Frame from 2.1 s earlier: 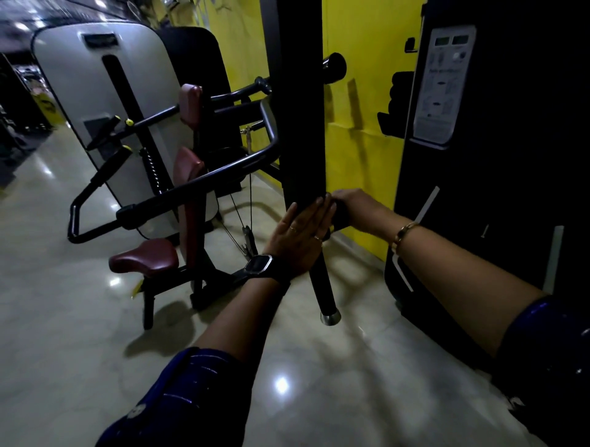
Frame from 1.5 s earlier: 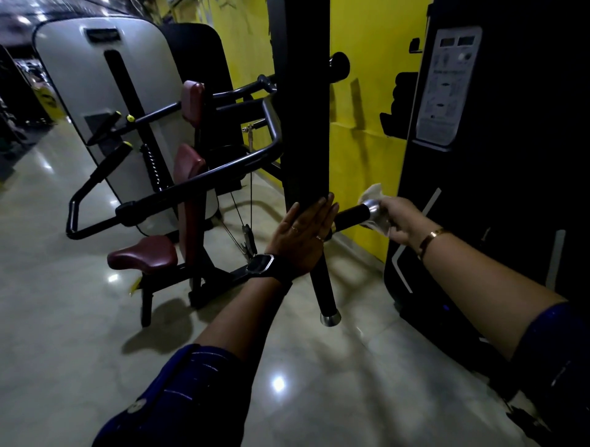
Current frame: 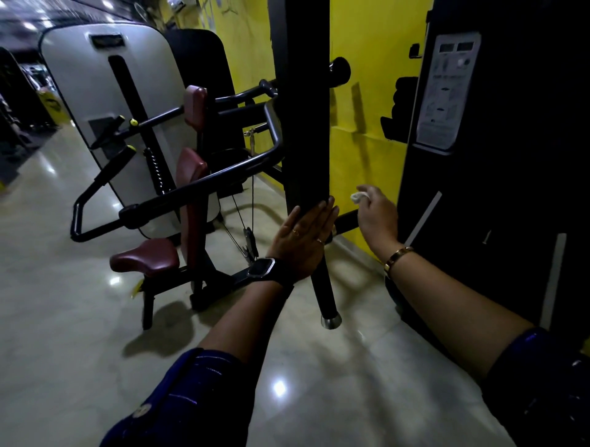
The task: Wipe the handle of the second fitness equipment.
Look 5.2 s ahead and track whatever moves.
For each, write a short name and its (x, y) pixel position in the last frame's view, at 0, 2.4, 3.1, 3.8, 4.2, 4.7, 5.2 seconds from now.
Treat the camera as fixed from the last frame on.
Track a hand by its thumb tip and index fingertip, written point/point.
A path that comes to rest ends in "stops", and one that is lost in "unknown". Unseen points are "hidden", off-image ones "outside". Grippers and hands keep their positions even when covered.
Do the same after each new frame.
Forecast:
white cleaning wipe: (360, 197) (354, 324) (312, 329) (328, 321) (318, 325) (289, 321) (302, 308)
black fly machine arm with chrome-tipped handles: (306, 159) (309, 173) (307, 182) (321, 174) (336, 177) (325, 167) (329, 175)
left hand: (325, 231)/(336, 204) (304, 253)/(328, 239) (287, 244)/(303, 236) (299, 246)/(320, 234) (298, 246)/(323, 236) (285, 233)/(302, 231) (289, 234)/(296, 236)
right hand: (363, 195)/(358, 189) (351, 328)/(343, 319) (316, 300)/(320, 318) (342, 310)/(346, 317) (331, 319)/(329, 313) (282, 327)/(301, 317) (308, 280)/(309, 276)

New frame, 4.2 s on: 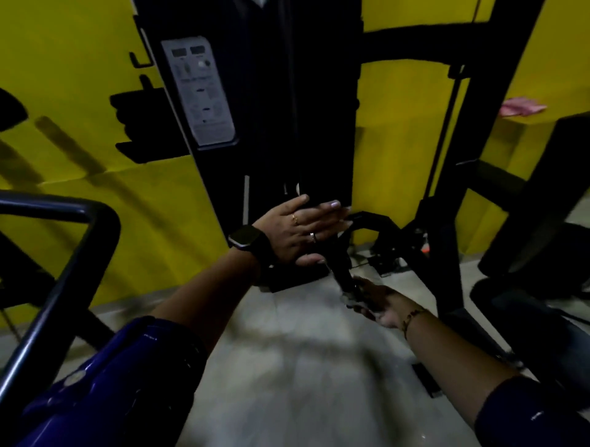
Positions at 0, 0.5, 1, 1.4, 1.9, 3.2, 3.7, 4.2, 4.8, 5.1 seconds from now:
white cleaning wipe: (355, 300) (344, 324) (338, 305) (333, 290) (327, 273) (375, 303) (348, 297) (343, 300) (275, 234) (263, 189)
black fly machine arm with chrome-tipped handles: (324, 157) (322, 149) (328, 154) (328, 162) (333, 157) (335, 166) (333, 166) (333, 165) (337, 153) (337, 153)
left hand: (326, 247)/(343, 214) (316, 243)/(344, 218) (303, 249)/(335, 231) (296, 253)/(326, 230) (300, 251)/(325, 233) (305, 244)/(325, 232) (303, 246)/(329, 233) (309, 240)/(321, 231) (278, 174)/(292, 168) (276, 167)/(299, 176)
right hand: (357, 284)/(350, 284) (352, 332)/(345, 310) (330, 276)/(327, 271) (325, 286)/(321, 276) (341, 296)/(336, 287) (368, 303)/(371, 298) (355, 280)/(346, 280) (351, 279)/(336, 282) (278, 243)/(273, 225) (273, 193)/(277, 172)

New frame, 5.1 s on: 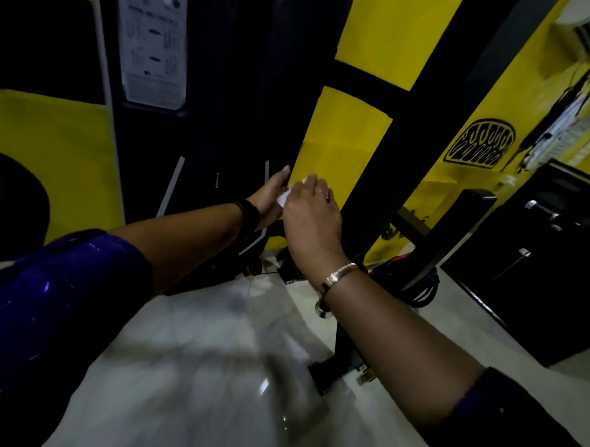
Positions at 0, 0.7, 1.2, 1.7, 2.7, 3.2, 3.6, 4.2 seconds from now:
white cleaning wipe: (285, 196) (313, 205) (291, 176) (295, 183) (303, 196) (305, 201) (293, 214) (275, 234)
black fly machine arm with chrome-tipped handles: (385, 184) (400, 174) (400, 174) (403, 177) (400, 181) (395, 179) (400, 176) (406, 162)
left hand: (290, 173)/(303, 187) (289, 170)/(318, 207) (276, 162)/(307, 182) (268, 164)/(285, 186) (271, 163)/(296, 191) (281, 163)/(312, 201) (281, 163)/(317, 205) (262, 143)/(294, 177)
right hand: (301, 204)/(304, 182) (306, 221)/(311, 206) (309, 185)/(309, 178) (295, 210)/(296, 197) (293, 217)/(301, 198) (300, 215)/(304, 200) (284, 227)/(289, 216) (281, 233)/(277, 219)

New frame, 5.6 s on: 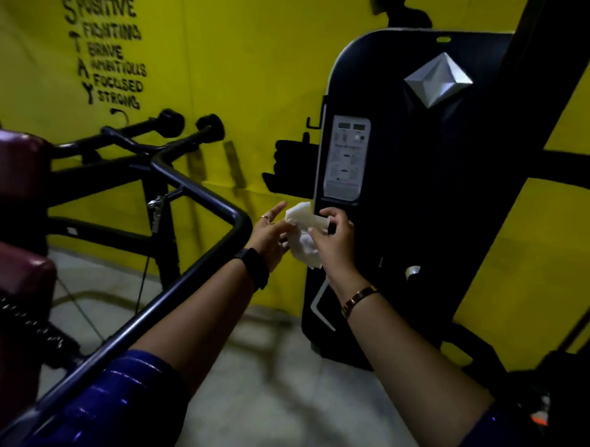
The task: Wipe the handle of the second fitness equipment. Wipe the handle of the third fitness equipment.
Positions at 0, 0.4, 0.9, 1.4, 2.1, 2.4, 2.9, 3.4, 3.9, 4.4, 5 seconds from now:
white cleaning wipe: (305, 233) (279, 272) (235, 305) (213, 341) (154, 381) (154, 335) (98, 328) outside outside outside outside
left hand: (295, 226)/(286, 204) (274, 268)/(267, 241) (215, 290)/(213, 302) (195, 330)/(200, 312) (135, 343)/(131, 310) (129, 304)/(130, 277) (64, 302)/(82, 303) outside outside outside outside
right hand: (312, 230)/(319, 214) (282, 257)/(287, 249) (236, 277)/(236, 280) (210, 291)/(208, 298) (166, 364)/(166, 359) (156, 303)/(144, 317) (96, 305)/(85, 315) outside outside outside outside

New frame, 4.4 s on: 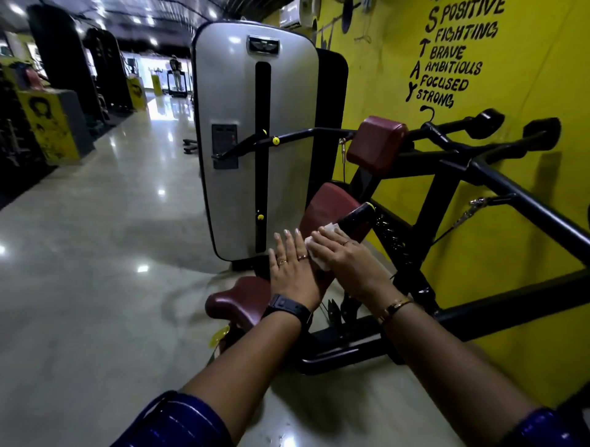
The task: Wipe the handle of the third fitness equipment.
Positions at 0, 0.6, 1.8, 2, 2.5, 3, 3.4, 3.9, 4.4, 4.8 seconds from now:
white cleaning wipe: (321, 245) (331, 233) (330, 237) (350, 217) (353, 212) (343, 219) (356, 211) (358, 209) (337, 226) (349, 213)
left hand: (317, 266)/(291, 228) (320, 260)/(293, 227) (328, 268)/(303, 227) (319, 270)/(304, 226) (331, 268)/(308, 225) (333, 269)/(313, 228) (335, 268)/(314, 227) (332, 267)/(315, 228) (309, 255)/(296, 227) (298, 259)/(294, 224)
right hand: (326, 254)/(314, 243) (334, 244)/(329, 231) (341, 252)/(326, 238) (349, 243)/(336, 227) (351, 242)/(334, 224) (349, 244)/(335, 229) (358, 236)/(344, 221) (349, 239)/(337, 220) (345, 242)/(328, 236) (345, 239)/(330, 229)

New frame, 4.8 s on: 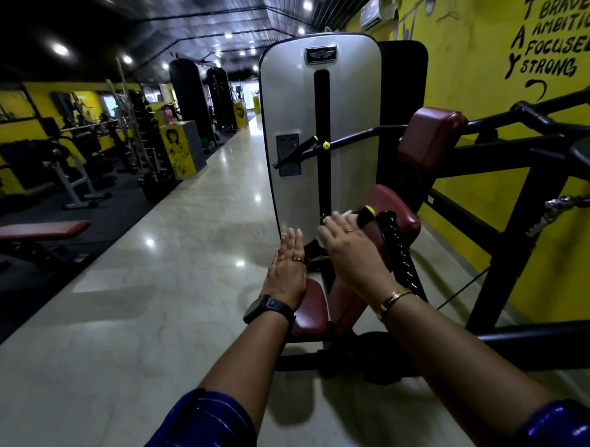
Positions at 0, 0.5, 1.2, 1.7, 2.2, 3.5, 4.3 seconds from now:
white cleaning wipe: (345, 218) (333, 226) (329, 225) (336, 224) (342, 220) (324, 236) (353, 208)
left hand: (297, 261)/(293, 228) (296, 261)/(295, 227) (298, 261)/(298, 228) (300, 260)/(297, 228) (308, 256)/(296, 229) (316, 272)/(298, 230) (317, 276)/(301, 229)
right hand: (337, 244)/(326, 233) (329, 251)/(322, 237) (332, 245)/(326, 230) (338, 243)/(335, 228) (339, 240)/(338, 225) (324, 263)/(321, 244) (358, 215)/(357, 200)

